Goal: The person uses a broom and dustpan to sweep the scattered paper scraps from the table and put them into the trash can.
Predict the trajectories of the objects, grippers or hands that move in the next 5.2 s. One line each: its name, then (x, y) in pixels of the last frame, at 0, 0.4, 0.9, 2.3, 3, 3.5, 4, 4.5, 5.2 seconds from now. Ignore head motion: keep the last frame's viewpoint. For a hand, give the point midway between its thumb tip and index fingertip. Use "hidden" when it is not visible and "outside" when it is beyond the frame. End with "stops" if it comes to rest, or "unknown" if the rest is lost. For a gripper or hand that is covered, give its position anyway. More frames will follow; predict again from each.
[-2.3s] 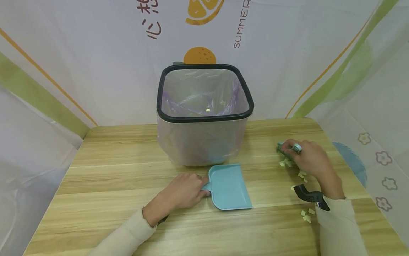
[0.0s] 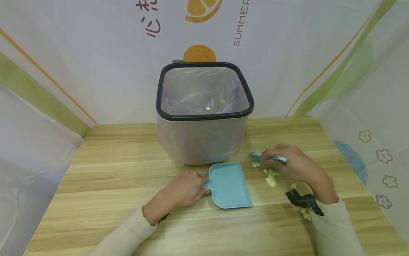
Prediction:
light blue hand broom: (266, 157) (271, 164) (284, 170) (275, 165) (277, 170) (272, 166) (269, 164) (256, 169) (251, 168)
pile of yellow paper scraps: (270, 177) (270, 179) (270, 179) (261, 172) (259, 174) (256, 173) (256, 172) (251, 175) (236, 185)
right hand: (263, 164) (266, 165) (280, 156) (263, 156) (269, 155) (268, 152) (257, 160) (246, 163) (243, 164)

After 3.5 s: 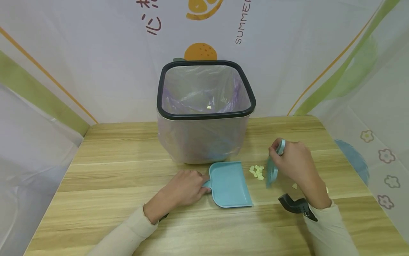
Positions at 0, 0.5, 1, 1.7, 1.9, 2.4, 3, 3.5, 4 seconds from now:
light blue hand broom: (273, 166) (270, 163) (258, 168) (252, 168) (263, 168) (255, 175) (264, 170) stops
pile of yellow paper scraps: (258, 172) (257, 172) (252, 175) (237, 185) (237, 185) (237, 185) (237, 185) (239, 186) (242, 186)
right hand: (270, 151) (258, 159) (247, 162) (244, 163) (252, 159) (245, 167) (252, 161) stops

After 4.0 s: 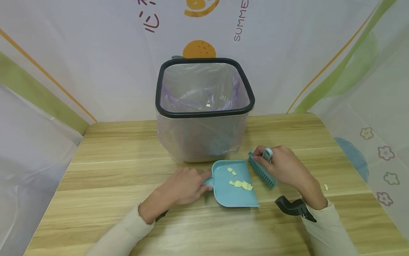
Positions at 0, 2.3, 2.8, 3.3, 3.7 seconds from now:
light blue dustpan: (232, 184) (258, 135) (228, 103) (203, 82) (189, 77)
pile of yellow paper scraps: (241, 184) (272, 134) (245, 102) (218, 82) (204, 78)
left hand: (208, 184) (208, 138) (184, 110) (165, 91) (154, 85)

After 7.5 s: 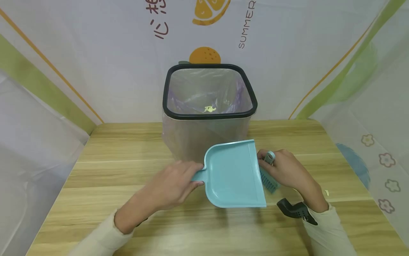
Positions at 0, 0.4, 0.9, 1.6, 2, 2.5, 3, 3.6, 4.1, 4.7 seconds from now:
light blue dustpan: (233, 175) (226, 181) (221, 182) (221, 184) stops
light blue hand broom: (268, 176) (264, 173) (264, 172) (265, 172) (264, 172) (264, 173) (257, 174) (249, 177) (254, 172) (254, 174)
left hand: (200, 175) (198, 181) (196, 184) (197, 184) stops
right hand: (254, 163) (253, 163) (253, 163) (254, 163) (254, 163) (253, 163) (245, 166) (239, 165) (246, 161) (244, 163)

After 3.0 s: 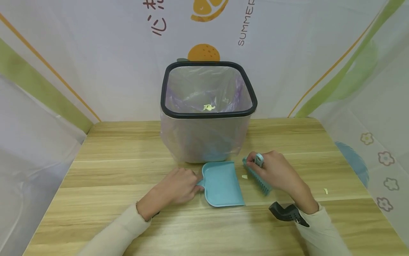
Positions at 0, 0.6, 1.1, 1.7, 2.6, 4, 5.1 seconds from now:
light blue hand broom: (257, 174) (248, 176) (254, 172) (253, 173) (245, 176) (286, 164) (315, 190)
pile of yellow paper scraps: hidden hidden hidden hidden hidden (306, 216) (298, 202)
right hand: (244, 165) (238, 164) (245, 160) (243, 162) (236, 165) (283, 150) (318, 175)

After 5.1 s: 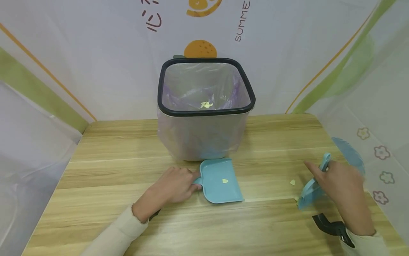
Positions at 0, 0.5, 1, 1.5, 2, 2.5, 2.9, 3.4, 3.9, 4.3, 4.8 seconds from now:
light blue hand broom: (313, 186) (307, 168) (322, 178) (283, 170) (287, 174) (268, 171) (268, 176) (260, 170) (261, 169) (248, 173) (253, 170)
pile of yellow paper scraps: (297, 198) (282, 176) (282, 176) (269, 175) (268, 175) (259, 178) (254, 178) (248, 173) (248, 173) (238, 176) (219, 184)
right hand: (315, 171) (310, 153) (318, 160) (278, 153) (277, 156) (257, 159) (261, 160) (256, 154) (249, 162) (237, 162) (244, 158)

